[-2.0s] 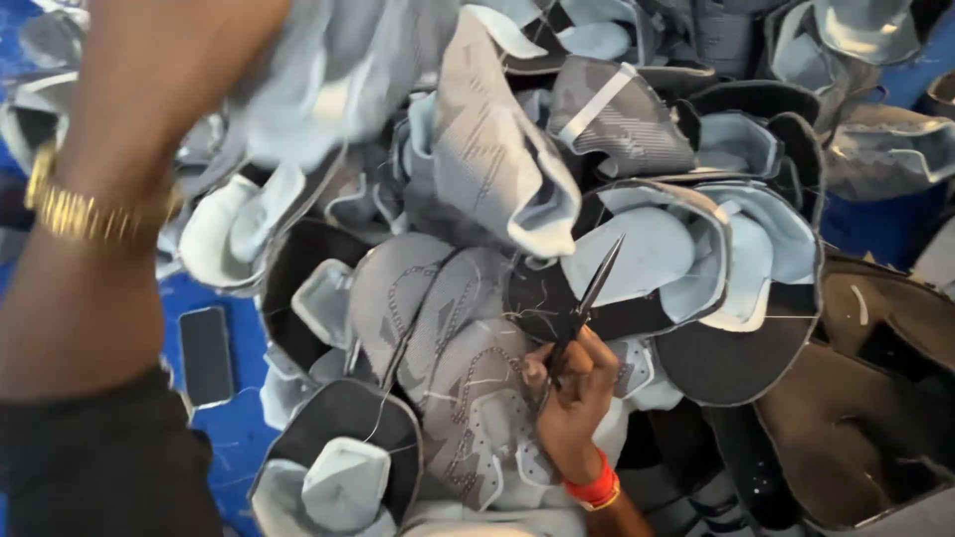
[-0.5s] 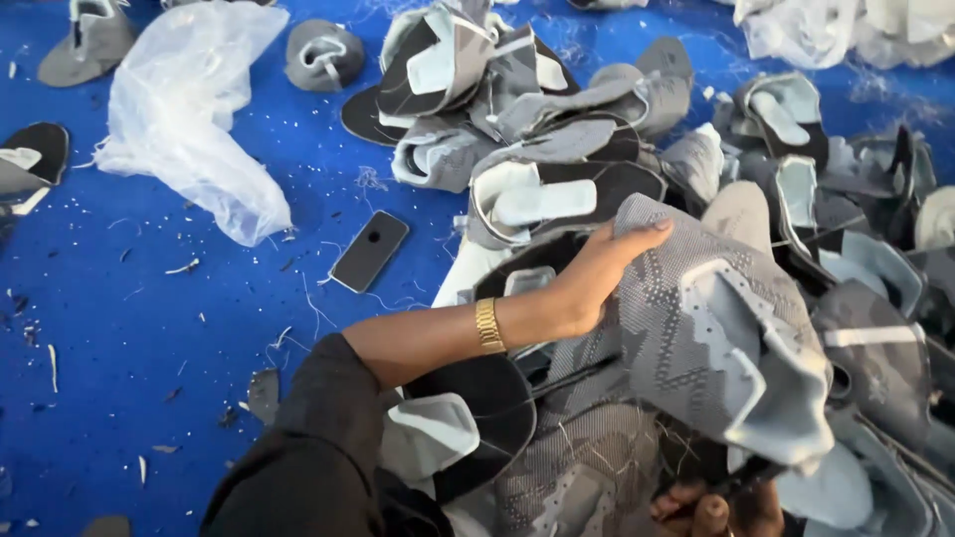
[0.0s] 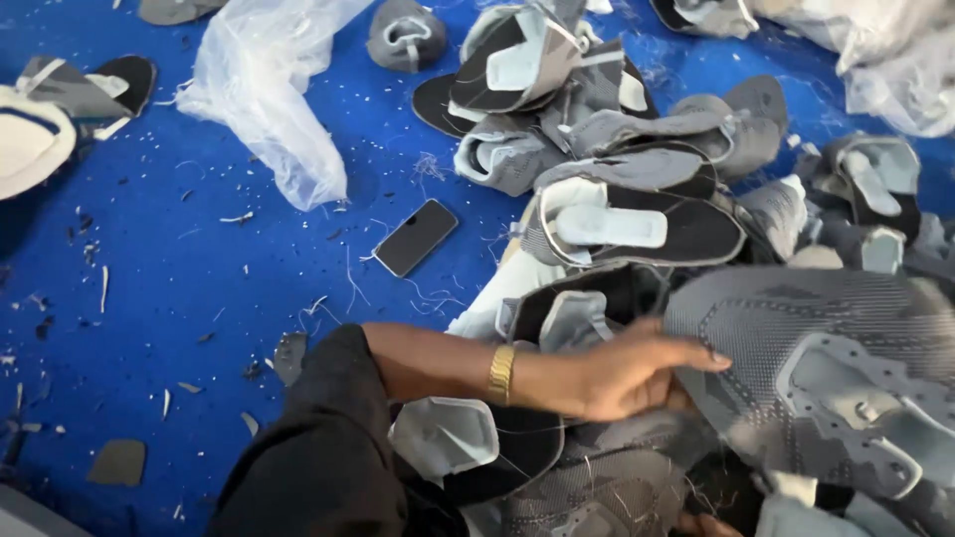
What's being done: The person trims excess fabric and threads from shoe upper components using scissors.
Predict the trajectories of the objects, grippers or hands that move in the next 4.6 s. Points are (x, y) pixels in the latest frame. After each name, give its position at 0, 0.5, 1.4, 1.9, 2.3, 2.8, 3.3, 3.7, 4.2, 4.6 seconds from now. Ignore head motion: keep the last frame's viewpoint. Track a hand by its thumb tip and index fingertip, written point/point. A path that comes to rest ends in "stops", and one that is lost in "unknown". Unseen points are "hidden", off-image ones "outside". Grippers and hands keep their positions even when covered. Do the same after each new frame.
black-handled scissors: hidden hidden (700, 536) (682, 490) (687, 493) (683, 492) (706, 487) (686, 468) (705, 455) (704, 506)
gray knit shoe upper: (821, 380) (817, 435) (814, 412) (818, 422) (829, 418) (818, 405) (821, 414) (798, 416) (823, 419) (822, 419)
left hand: (709, 349)/(725, 339) outside (732, 416)/(743, 388) (723, 389)/(730, 385) (745, 367)/(750, 349) (749, 356)/(738, 353) (739, 366)/(772, 330) (702, 357)/(729, 359) (721, 366)/(740, 368) (756, 392)/(781, 316)

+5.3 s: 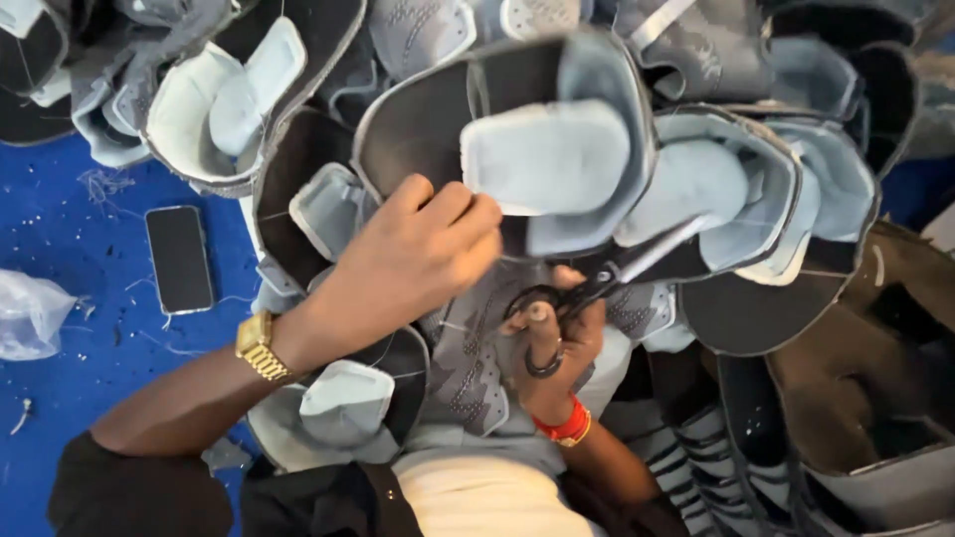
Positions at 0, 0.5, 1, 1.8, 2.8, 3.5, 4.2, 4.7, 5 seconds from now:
black-handled scissors: (604, 277) (563, 291) (511, 290) (510, 272) (594, 309) (573, 267) (576, 264) (569, 275) (568, 279)
gray knit shoe upper: (507, 146) (518, 149) (527, 153) (540, 158) stops
left hand: (491, 239)/(481, 237) (505, 213)/(523, 145) (500, 160)/(478, 158) (479, 141)/(476, 155) (566, 191)/(592, 174) (560, 163)/(574, 146) (548, 169)/(569, 157) (562, 174)/(573, 157) (565, 172)/(575, 152)
right hand: (538, 298)/(551, 271) (531, 350)/(522, 311) (521, 352)/(486, 318) (510, 334)/(481, 304) (558, 353)/(558, 320) (558, 323)/(540, 290) (555, 324)/(540, 292) (567, 335)/(542, 304) (576, 336)/(543, 306)

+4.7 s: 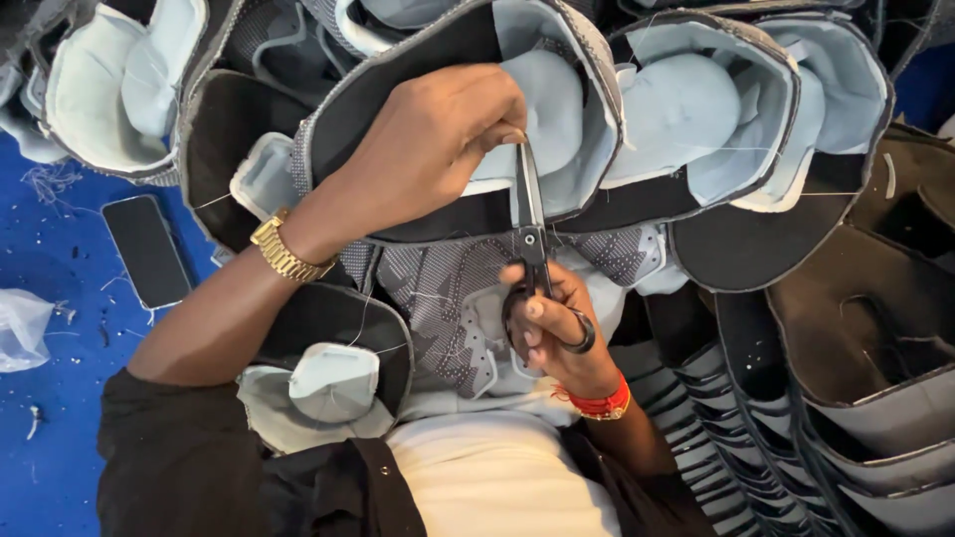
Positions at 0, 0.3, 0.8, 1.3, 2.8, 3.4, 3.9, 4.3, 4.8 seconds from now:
black-handled scissors: (530, 243) (527, 249) (522, 237) (529, 243) (555, 228) (549, 222) (537, 221) (514, 213) (506, 214)
gray knit shoe upper: (470, 122) (466, 121) (465, 120) (469, 118) (455, 124) (457, 115) (453, 114) (445, 119) (443, 125)
left hand: (498, 137)/(504, 117) (501, 134)/(504, 111) (505, 137)/(505, 115) (504, 128)/(501, 108) (505, 124)/(512, 95) (488, 110)/(503, 79) (474, 113)/(489, 87) (470, 95)/(478, 75) (474, 96)/(474, 80)
right hand: (533, 307)/(505, 278) (541, 308)/(505, 280) (525, 299)/(499, 270) (536, 303)/(502, 275) (542, 290)/(521, 252) (540, 278)/(521, 247) (534, 276)/(510, 244) (519, 277)/(485, 250) (517, 279)/(483, 251)

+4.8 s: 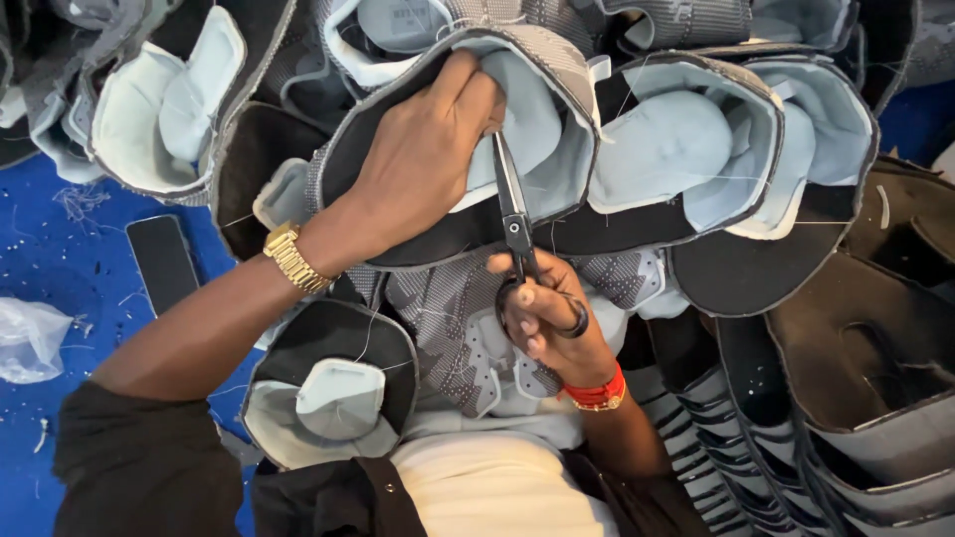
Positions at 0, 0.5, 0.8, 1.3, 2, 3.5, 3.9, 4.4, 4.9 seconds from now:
black-handled scissors: (516, 231) (515, 233) (565, 243) (558, 241) (506, 275) (460, 318) (455, 313) (478, 311) (556, 274)
gray knit shoe upper: (460, 146) (463, 147) (460, 149) (462, 146) (432, 123) (415, 137) (417, 138) (388, 147) (458, 120)
left hand: (489, 120)/(489, 106) (482, 121)/(486, 112) (464, 130)/(480, 90) (513, 167)/(482, 75) (403, 233)/(412, 166) (400, 226)/(393, 198) (397, 218)/(383, 213) (394, 211)/(363, 177) (446, 214)/(465, 134)
right hand: (526, 293)/(494, 266) (521, 294)/(492, 267) (533, 300)/(524, 270) (527, 287)/(527, 260) (501, 339)/(477, 301) (481, 377)/(444, 353) (476, 371)/(441, 346) (466, 376)/(453, 338) (516, 331)/(556, 257)

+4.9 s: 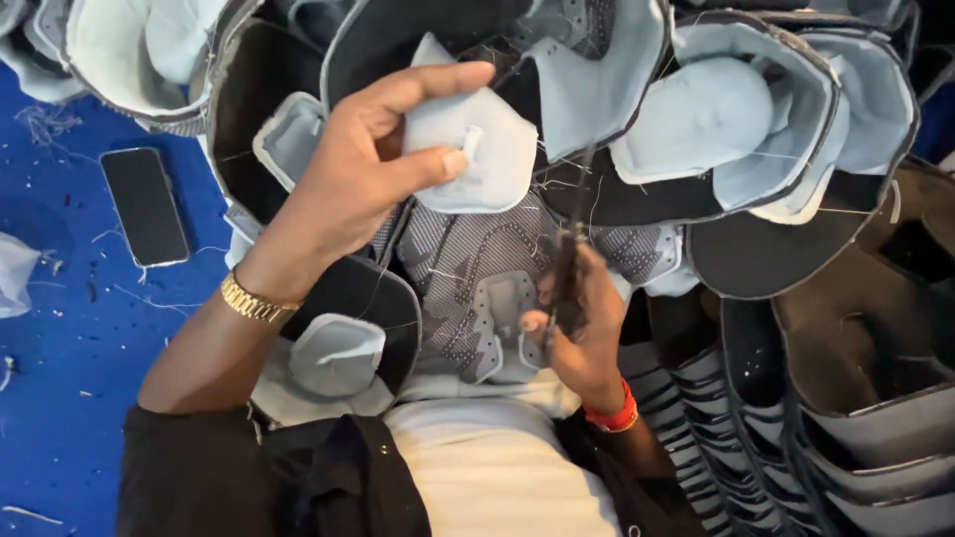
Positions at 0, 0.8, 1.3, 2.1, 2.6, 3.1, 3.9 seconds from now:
black-handled scissors: (570, 254) (519, 250) (523, 229) (551, 237) (549, 233) (555, 230) (566, 149)
gray knit shoe upper: (500, 75) (503, 67) (497, 49) outside outside stops
left hand: (469, 180)/(498, 95) (443, 175)/(461, 83) (427, 169)/(441, 85) outside unknown
right hand: (523, 309)/(572, 237) (477, 332)/(510, 254) (473, 306)/(506, 242) (505, 275)/(543, 229) (508, 268)/(542, 223) (519, 275)/(550, 220) (545, 216)/(548, 142)

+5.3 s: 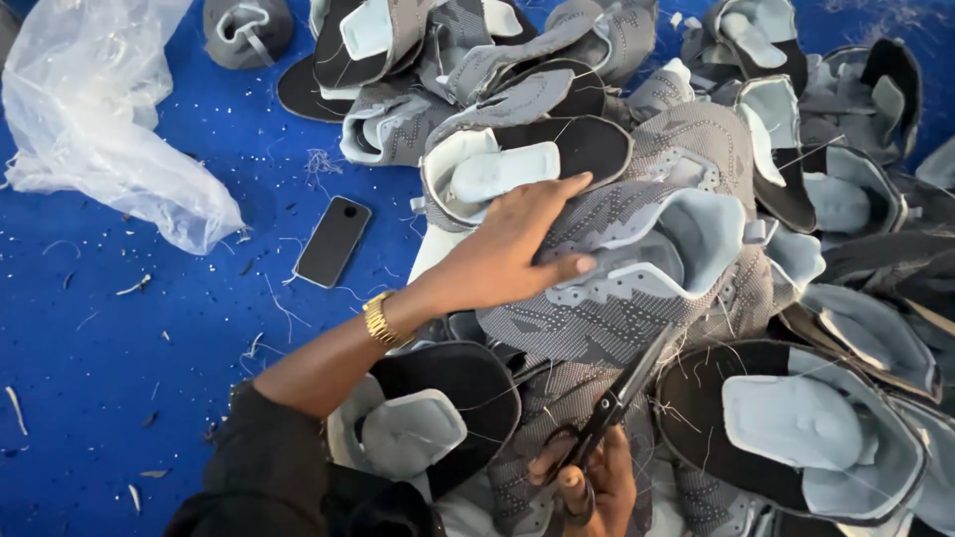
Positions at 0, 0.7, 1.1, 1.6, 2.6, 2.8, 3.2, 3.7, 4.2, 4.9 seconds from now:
black-handled scissors: (609, 406) (621, 411) (618, 435) (618, 440) (621, 412) (631, 415) (638, 413) (627, 397) (628, 396) (620, 438)
gray knit shoe upper with heel stripe: (619, 268) (622, 282) (696, 281) (725, 317) (720, 311) (725, 309) (723, 317) (723, 324) (718, 323) (776, 330)
left hand: (595, 265)/(598, 175) (584, 276)/(593, 211) (662, 272)/(663, 179) (625, 310)/(655, 276) (646, 332)/(639, 314) (664, 301)/(657, 284) (660, 299)/(667, 286) (658, 311)/(643, 298) (653, 302)/(632, 295) (707, 315)/(704, 286)
right hand: (573, 463)/(603, 399) (572, 457)/(609, 404) (569, 472)/(625, 417) (613, 536)/(625, 431) (642, 502)/(613, 409) (637, 503)/(619, 408) (671, 507)/(635, 409) (652, 482)/(621, 392) (665, 487)/(622, 394) (565, 472)/(611, 420)

